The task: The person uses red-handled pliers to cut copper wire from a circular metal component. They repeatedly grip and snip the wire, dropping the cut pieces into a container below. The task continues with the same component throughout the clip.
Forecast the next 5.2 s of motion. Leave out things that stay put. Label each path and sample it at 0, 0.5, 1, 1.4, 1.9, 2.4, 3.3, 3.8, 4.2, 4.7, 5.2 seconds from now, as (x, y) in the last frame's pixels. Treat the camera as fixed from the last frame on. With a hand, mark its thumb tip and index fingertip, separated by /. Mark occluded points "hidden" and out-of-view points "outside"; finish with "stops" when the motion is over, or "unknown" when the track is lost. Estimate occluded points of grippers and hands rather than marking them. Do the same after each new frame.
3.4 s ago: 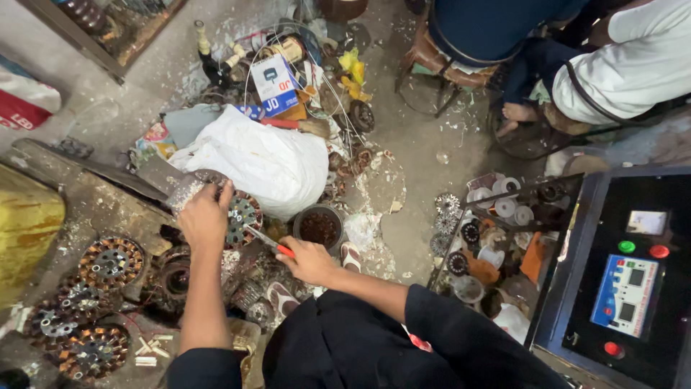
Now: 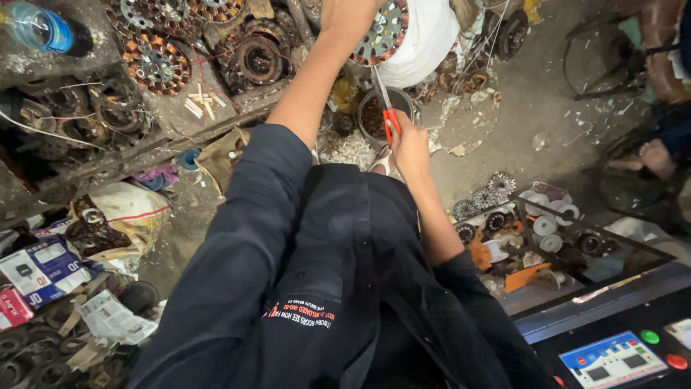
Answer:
red-handled pliers: (388, 110) (388, 107) (386, 105) (386, 105) (387, 103) (379, 107) (380, 94) (376, 108) (379, 107) (382, 96) (379, 105)
right hand: (390, 122)/(391, 110) (395, 123)/(392, 109) (393, 118)/(392, 103) (388, 111)/(390, 98) (385, 102)/(388, 101) (377, 106)/(371, 110) (373, 94)/(378, 90) (370, 99)/(366, 113) (382, 94)/(376, 110) (368, 93)/(366, 98) (377, 95)/(375, 113)

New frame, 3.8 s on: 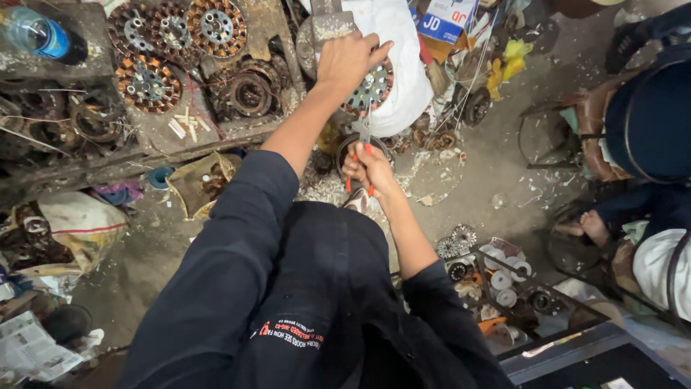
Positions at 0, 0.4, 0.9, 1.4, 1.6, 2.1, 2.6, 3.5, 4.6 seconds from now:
red-handled pliers: (363, 151) (365, 151) (369, 142) (367, 150) (369, 150) (372, 143) (368, 149) (394, 247) (371, 166)
round metal stator with copper windings: (364, 82) (366, 82) (367, 80) (364, 79) (365, 82) (368, 81) (363, 78) (365, 87) (359, 96)
left hand: (390, 46)/(371, 49) (387, 43)/(372, 47) (385, 39)/(369, 44) (383, 38)/(368, 45) (386, 40)/(370, 46) (388, 41)/(370, 45) (385, 40)/(369, 45) (382, 45)/(367, 45) (382, 62)/(371, 61)
right hand: (358, 143)/(354, 155) (369, 140)/(363, 154) (357, 137)/(354, 142) (365, 140)/(362, 156) (376, 142)/(373, 161) (360, 143)/(361, 149) (359, 146)/(357, 151) (375, 235)/(381, 235) (367, 171)/(370, 167)

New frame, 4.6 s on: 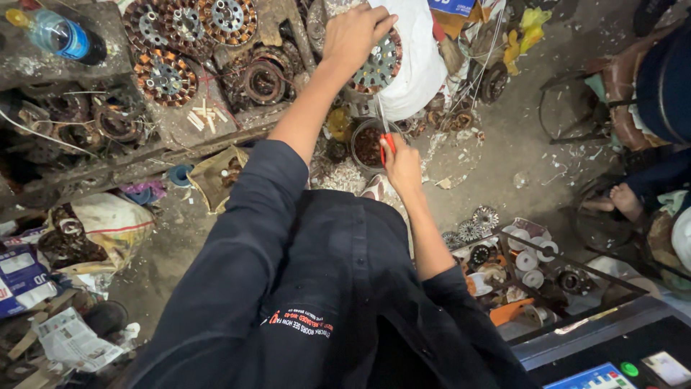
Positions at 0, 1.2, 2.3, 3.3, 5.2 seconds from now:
red-handled pliers: (387, 135) (382, 125) (382, 130) (380, 125) (432, 231)
round metal stator with copper windings: (371, 59) (374, 58) (369, 56) (367, 52) (386, 58)
left hand: (394, 20)/(382, 21) (395, 20)/(383, 23) (379, 8)/(368, 18) (379, 8)/(370, 13) (370, 22)/(357, 29)
right hand: (383, 140)/(386, 136) (378, 135)/(381, 135) (388, 124)/(381, 133) (379, 124)/(370, 129) (429, 213)/(424, 216)

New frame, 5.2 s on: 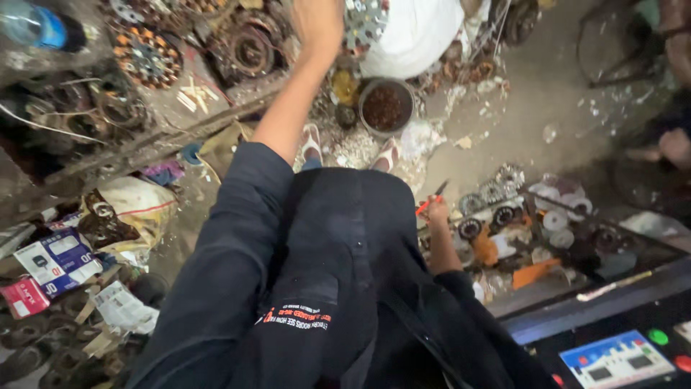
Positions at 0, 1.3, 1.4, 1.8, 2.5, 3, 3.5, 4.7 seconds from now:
red-handled pliers: (432, 200) (360, 104) (364, 100) (365, 100) (355, 106) (355, 99) (351, 94) (352, 93)
round metal stator with copper windings: (357, 22) (337, 32) (340, 30) (338, 27) (335, 24) (330, 27) (333, 23) (330, 19)
right hand: (427, 182)/(424, 185) (360, 111)/(367, 111) (361, 110)/(367, 109) (358, 105)/(368, 106) (350, 105)/(348, 113) (353, 102)/(360, 97) (347, 101)/(354, 96) (345, 96)/(352, 87)

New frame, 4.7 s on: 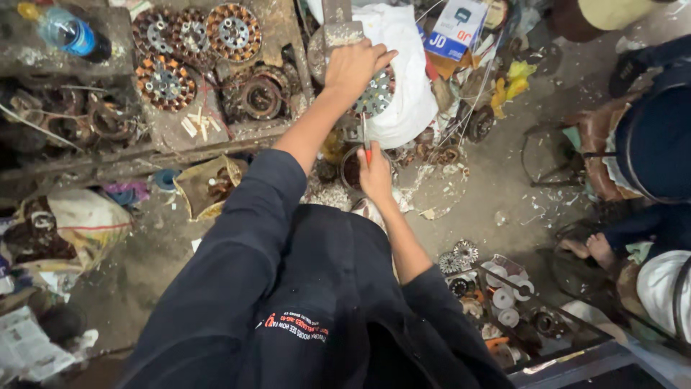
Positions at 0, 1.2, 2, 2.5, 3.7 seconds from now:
red-handled pliers: (367, 149) (434, 236) (439, 204) (429, 175) (415, 143)
round metal stator with copper windings: (366, 86) (402, 72) (374, 84) (362, 76) hidden
left hand: (393, 56)/(379, 57) (384, 95)/(407, 85) (388, 87)/(376, 70) (378, 68)/(358, 37) unknown
right hand: (361, 151)/(368, 144) (432, 231)/(431, 230) (438, 206)/(434, 200) (426, 174)/(420, 170) (413, 141)/(407, 139)

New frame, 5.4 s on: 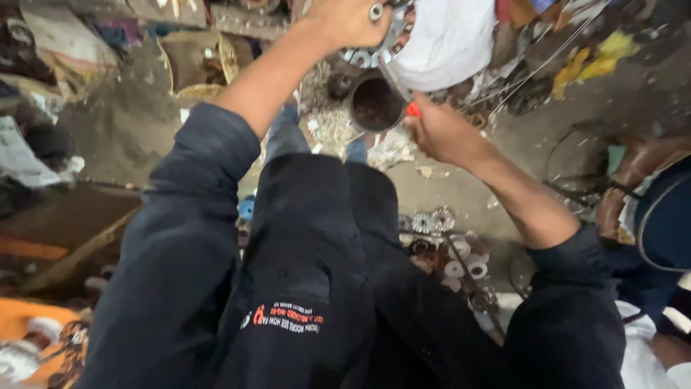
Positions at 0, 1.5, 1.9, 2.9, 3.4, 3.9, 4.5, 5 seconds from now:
red-handled pliers: (408, 104) (400, 105) (416, 110) (409, 94) (416, 81) (403, 105) (387, 118) (406, 174)
round metal stator with copper windings: (373, 26) (367, 28) (378, 28) (383, 33) (389, 27) (393, 24) (385, 39) hidden
left hand: (389, 12)/(389, 7) (380, 20)/(406, 4) (388, 13)/outside (391, 13)/outside (392, 14)/outside (398, 8)/outside (393, 18)/outside unknown
right hand: (410, 120)/(412, 112) (398, 103)/(395, 120) (412, 115)/(409, 104) (411, 112)/(415, 104) (414, 96)/(420, 94) (399, 109)/(391, 106) (383, 124)/(387, 118) (407, 163)/(402, 164)

